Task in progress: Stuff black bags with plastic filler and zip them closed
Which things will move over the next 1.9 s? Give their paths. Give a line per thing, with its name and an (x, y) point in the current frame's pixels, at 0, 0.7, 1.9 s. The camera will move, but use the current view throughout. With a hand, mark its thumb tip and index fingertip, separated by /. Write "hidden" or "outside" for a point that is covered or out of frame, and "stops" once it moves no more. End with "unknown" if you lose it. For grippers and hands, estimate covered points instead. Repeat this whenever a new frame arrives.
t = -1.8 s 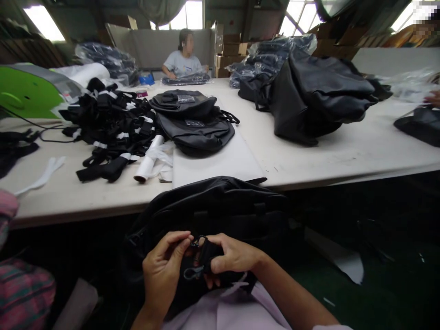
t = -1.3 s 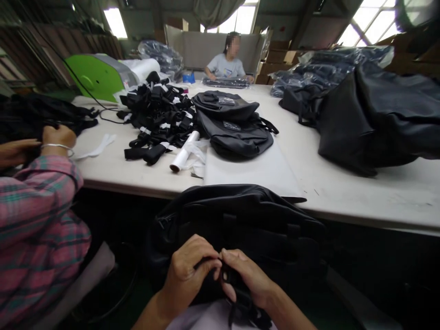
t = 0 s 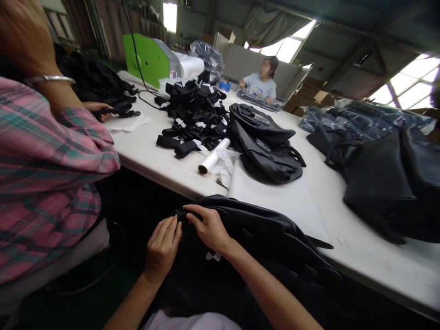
black shoulder strap with clips: (199, 240) (199, 239) (201, 249)
right hand: (186, 215)/(180, 208) (183, 216)/(175, 209) (211, 284)/(209, 255)

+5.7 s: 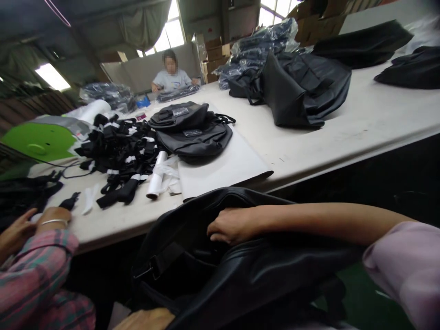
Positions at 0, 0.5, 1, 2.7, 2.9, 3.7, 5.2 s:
large black zippered bag: (234, 261) (245, 234) (281, 212) stops
white roll of plastic film: (157, 175) (157, 175) (153, 170) (146, 203) (141, 206) (157, 203) (158, 175)
translucent plastic filler sheet: hidden hidden hidden (177, 179) (177, 181) (192, 180) hidden
right hand: (213, 242)/(212, 243) (198, 194)/(195, 201) (191, 178)/(187, 176) (201, 174)/(200, 172) (202, 172)/(201, 170) (210, 161)/(210, 158) unknown

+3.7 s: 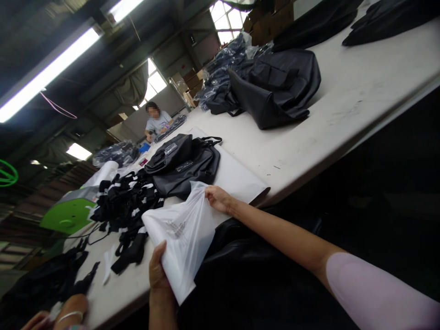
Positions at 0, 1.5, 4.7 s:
large black zippered bag: (265, 280) (265, 280) outside
white roll of plastic film: (164, 258) (159, 227) (162, 233)
left hand: (165, 240)/(174, 234) (168, 238)/(167, 233) outside

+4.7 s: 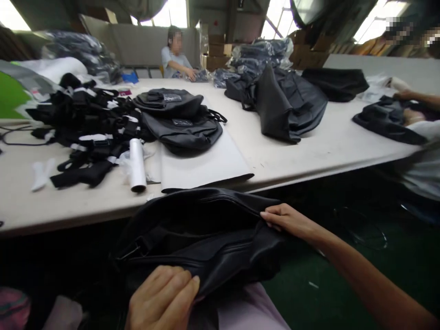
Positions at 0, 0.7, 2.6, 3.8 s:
large black zippered bag: (199, 243) (156, 273) (203, 214) (200, 238)
left hand: (188, 283)/(201, 283) (142, 261)/(156, 258) (209, 222)/(207, 223) (163, 234)/(163, 243)
right hand: (257, 213)/(272, 226) (180, 220)/(205, 229) (199, 224)/(215, 231) (228, 210)/(211, 201)

